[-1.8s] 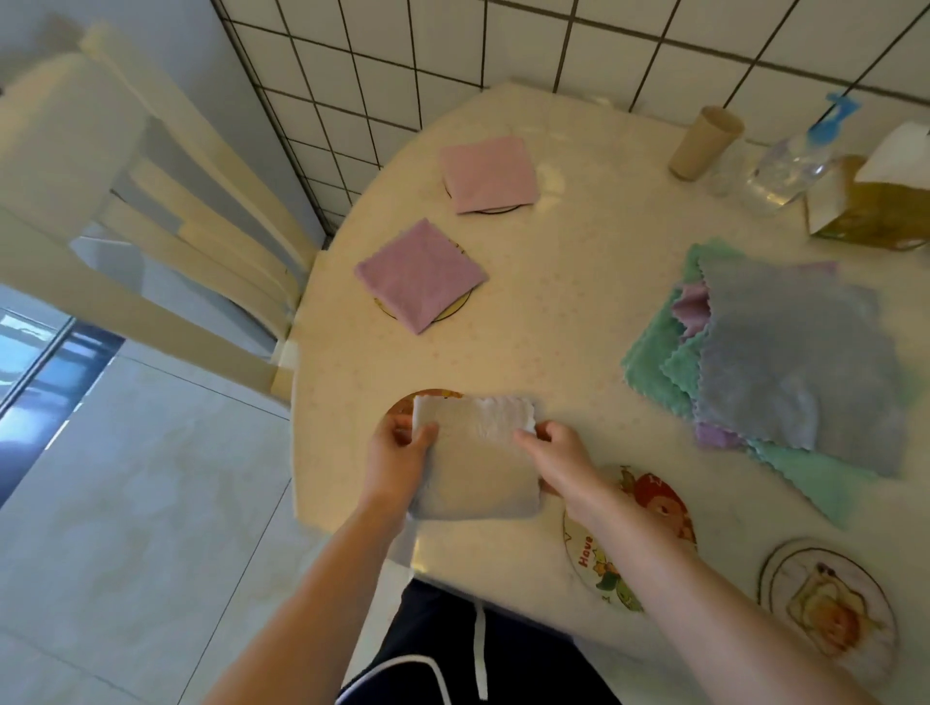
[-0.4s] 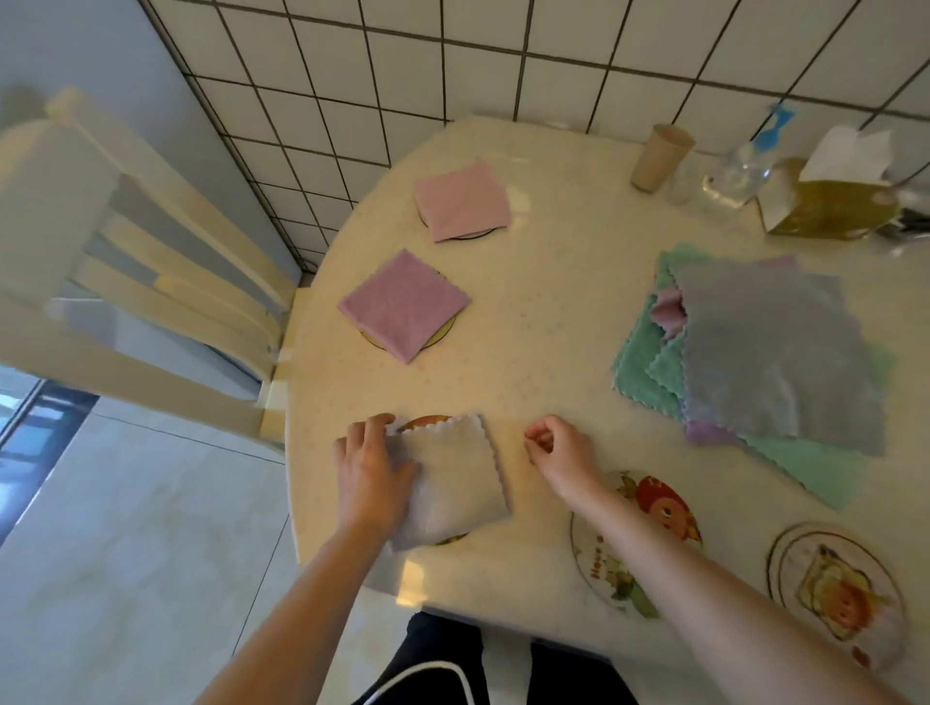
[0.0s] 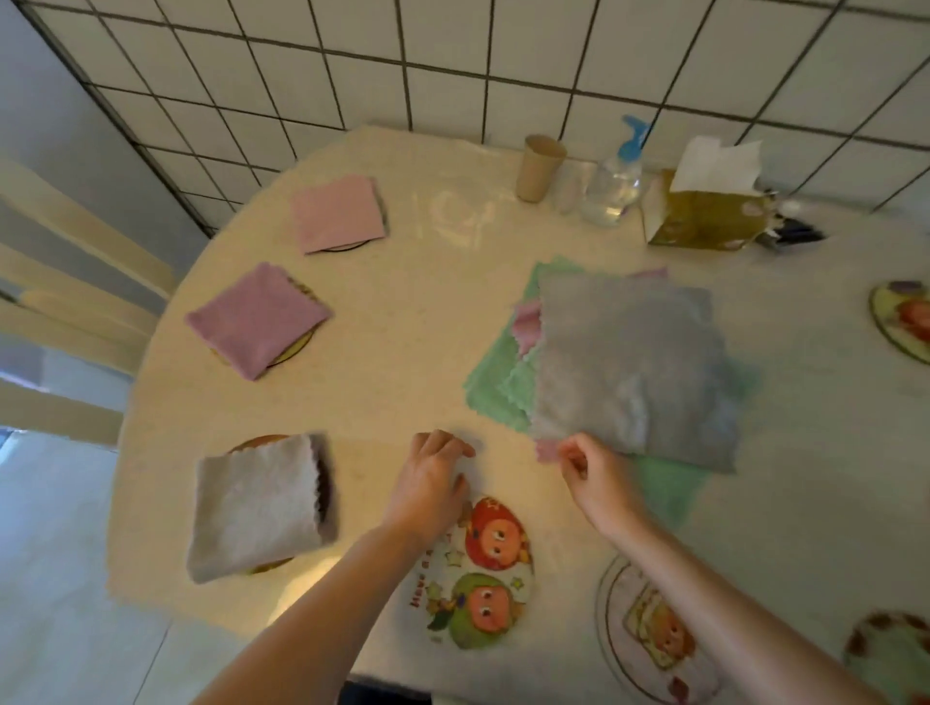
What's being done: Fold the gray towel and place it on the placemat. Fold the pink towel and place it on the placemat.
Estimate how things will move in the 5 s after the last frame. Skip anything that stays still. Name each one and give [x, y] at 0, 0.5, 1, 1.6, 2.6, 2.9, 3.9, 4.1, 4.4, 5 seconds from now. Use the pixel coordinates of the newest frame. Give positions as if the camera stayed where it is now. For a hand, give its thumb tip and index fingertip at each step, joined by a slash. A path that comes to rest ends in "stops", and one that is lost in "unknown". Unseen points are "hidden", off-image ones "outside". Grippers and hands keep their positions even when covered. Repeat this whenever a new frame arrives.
mauve-pink towel with gray reverse: [634, 366] [641, 357] [643, 340] [628, 320] [505, 591] [508, 561] [509, 528] [514, 532] [507, 532] [505, 538]
left hand: [460, 477]/[472, 449] [584, 468]/[595, 429] [578, 414]/[589, 391] [485, 337]/[527, 294] [366, 646]/[376, 651] [393, 525]/[397, 546] [402, 470]/[398, 480] [413, 487]/[395, 471] [510, 654]/[507, 581] [407, 640]/[394, 566]
right hand: [560, 466]/[557, 459] [684, 465]/[673, 443] [686, 420]/[685, 402] [777, 376]/[752, 336] [631, 698]/[632, 689] [635, 562]/[633, 563] [618, 488]/[619, 493] [625, 494]/[629, 490] [557, 646]/[521, 588] [625, 645]/[601, 608]

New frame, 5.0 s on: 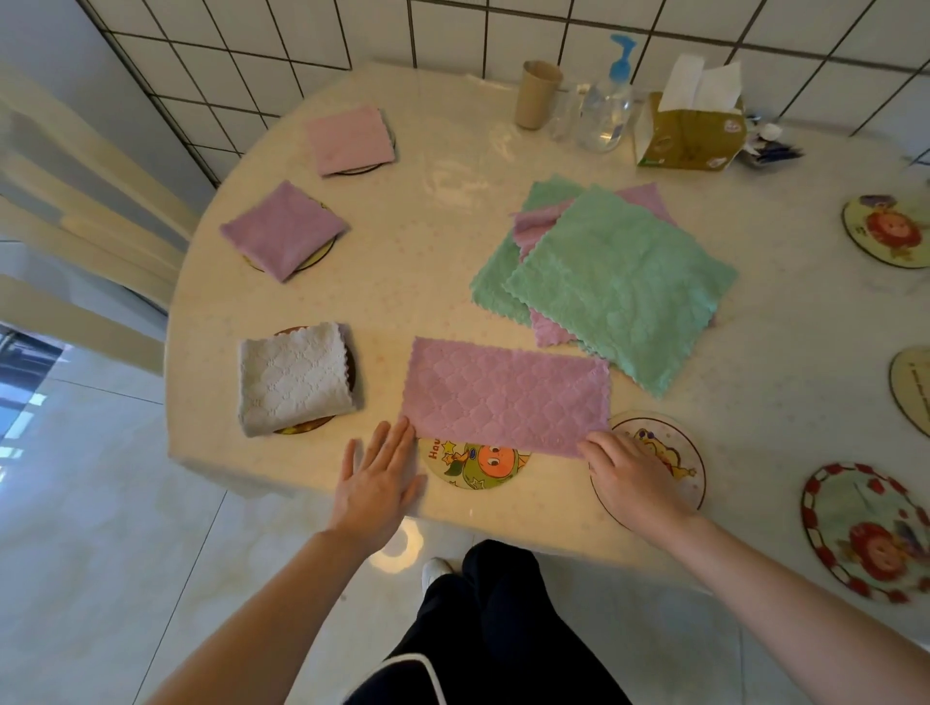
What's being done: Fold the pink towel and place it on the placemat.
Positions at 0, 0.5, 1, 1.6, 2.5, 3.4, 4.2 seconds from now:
mauve-pink towel with gray reverse: [506, 397] [509, 398] [528, 440] [499, 478] [465, 433] [459, 435] [480, 423]
left hand: [423, 472]/[411, 424] [541, 486]/[544, 425] [534, 496]/[541, 465] [498, 529]/[500, 497] [430, 458]/[438, 477] [424, 445]/[426, 458] [442, 442]/[410, 440]
right hand: [609, 486]/[588, 456] [583, 451]/[581, 454] [631, 447]/[576, 411] [575, 499]/[533, 475] [501, 390]/[508, 401] [466, 400]/[488, 402] [502, 382]/[513, 370]

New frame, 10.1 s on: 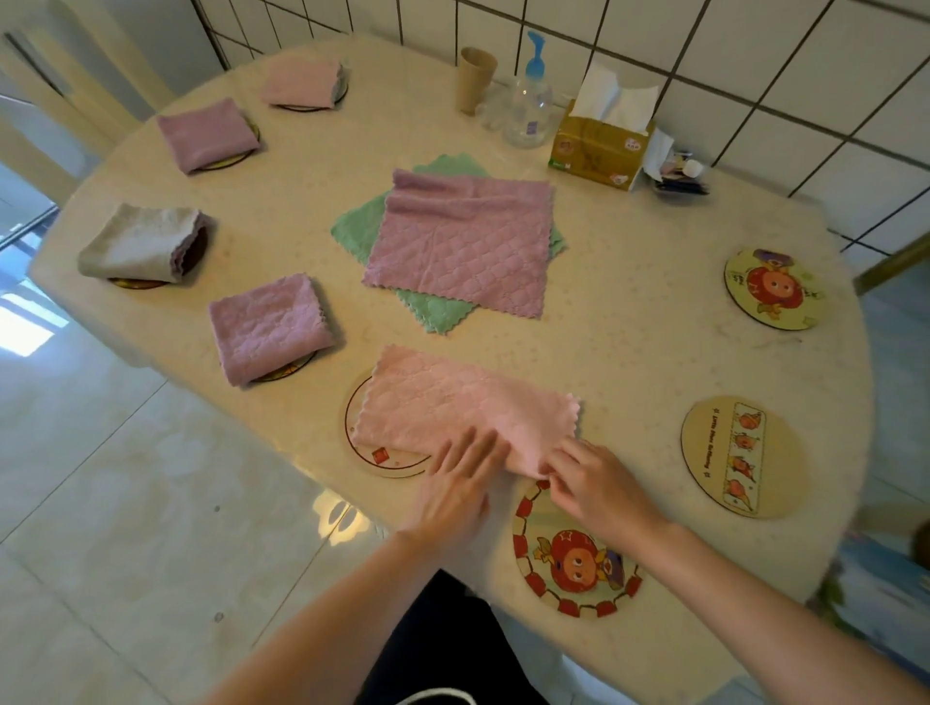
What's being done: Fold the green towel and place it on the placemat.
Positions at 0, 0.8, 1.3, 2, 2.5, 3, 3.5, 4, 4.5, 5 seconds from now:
green towel with light pink reverse: [465, 411] [454, 490] [425, 459] [417, 452] [417, 451] [418, 454] [386, 412] stops
left hand: [489, 492]/[506, 441] [440, 549]/[472, 525] [413, 494]/[410, 524] [372, 452]/[390, 464] [364, 457]/[365, 471] [391, 455]/[389, 464] [344, 417]/[342, 428] [346, 425]/[336, 402] [381, 322]/[398, 302] [443, 306]/[452, 281]
right hand: [552, 486]/[544, 479] [555, 527]/[490, 490] [493, 507]/[474, 480] [455, 412]/[464, 425] [458, 410]/[479, 423] [449, 432]/[467, 430] [417, 385]/[433, 377] [455, 400]/[440, 379] [492, 313]/[504, 299] [516, 309]/[513, 298]

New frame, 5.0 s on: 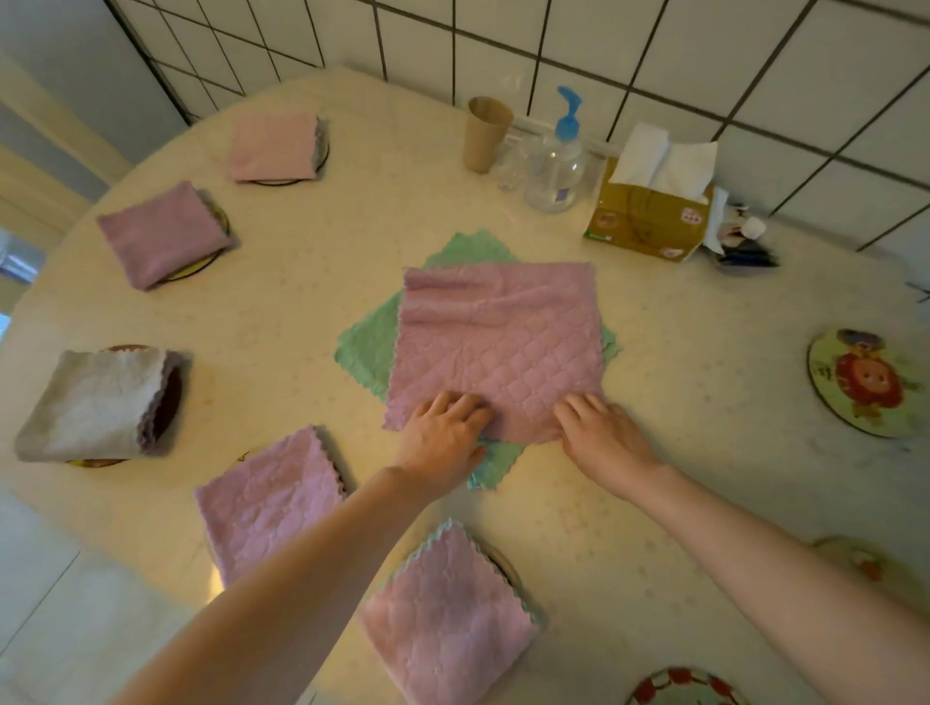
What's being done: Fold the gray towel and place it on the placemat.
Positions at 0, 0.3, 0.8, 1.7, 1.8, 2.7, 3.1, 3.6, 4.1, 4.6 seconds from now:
quilted pink towel with gray reverse: [498, 347] [495, 329] [517, 314] [710, 668] [708, 655] [668, 573] [696, 581] [676, 576] [710, 619] [701, 680]
left hand: [487, 453]/[493, 413] [455, 407]/[467, 385] [423, 356]/[449, 328] outside outside [562, 530]/[559, 551] [593, 575]/[594, 529] outside/[670, 627] outside/[635, 615] outside
right hand: [574, 445]/[571, 434] [556, 368]/[558, 357] [659, 350]/[625, 320] outside outside [781, 530]/[792, 560] [820, 569]/[811, 544] [831, 696]/[768, 630] outside outside

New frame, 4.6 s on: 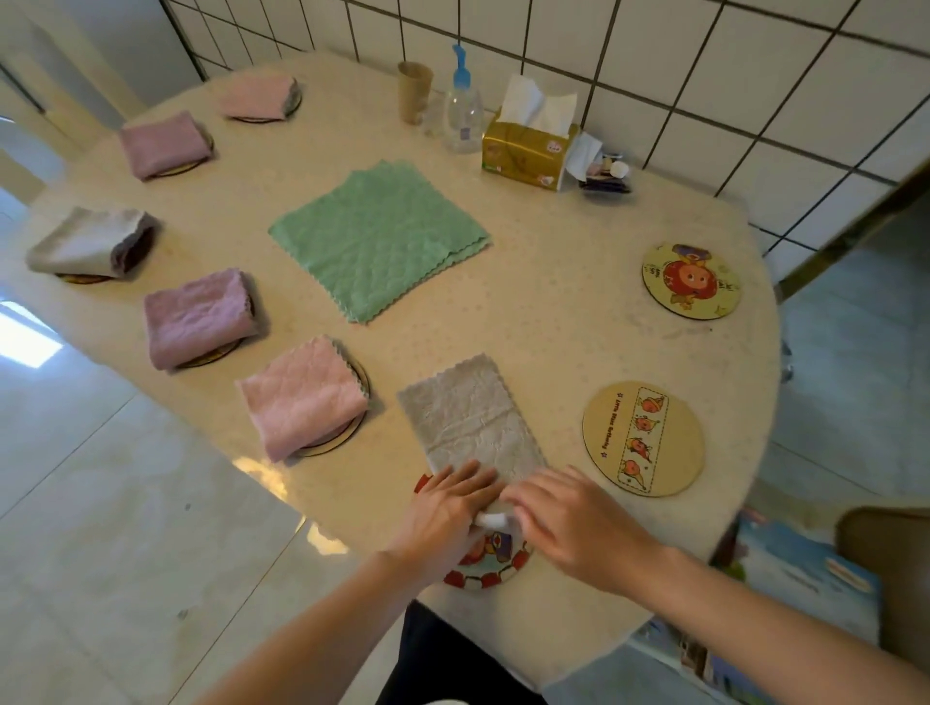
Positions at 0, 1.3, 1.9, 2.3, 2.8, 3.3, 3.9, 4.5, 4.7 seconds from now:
quilted pink towel with gray reverse: [474, 433] [471, 436] [471, 438] [470, 438] [473, 426] [470, 504] [475, 512] [494, 531] [494, 531]
left hand: [498, 523]/[509, 477] [432, 418]/[427, 451] [428, 411]/[419, 432] [445, 448]/[424, 417] [443, 416]/[419, 424] [428, 510]/[423, 502] [410, 509]/[404, 503] [337, 354]/[346, 352] [308, 318]/[328, 305]
right hand: [521, 511]/[501, 505] [516, 408]/[517, 423] [508, 392]/[521, 402] [488, 426]/[518, 401] [499, 419]/[509, 417] [515, 520]/[517, 508] [531, 507]/[540, 491] [431, 351]/[428, 347] [370, 317]/[375, 314]

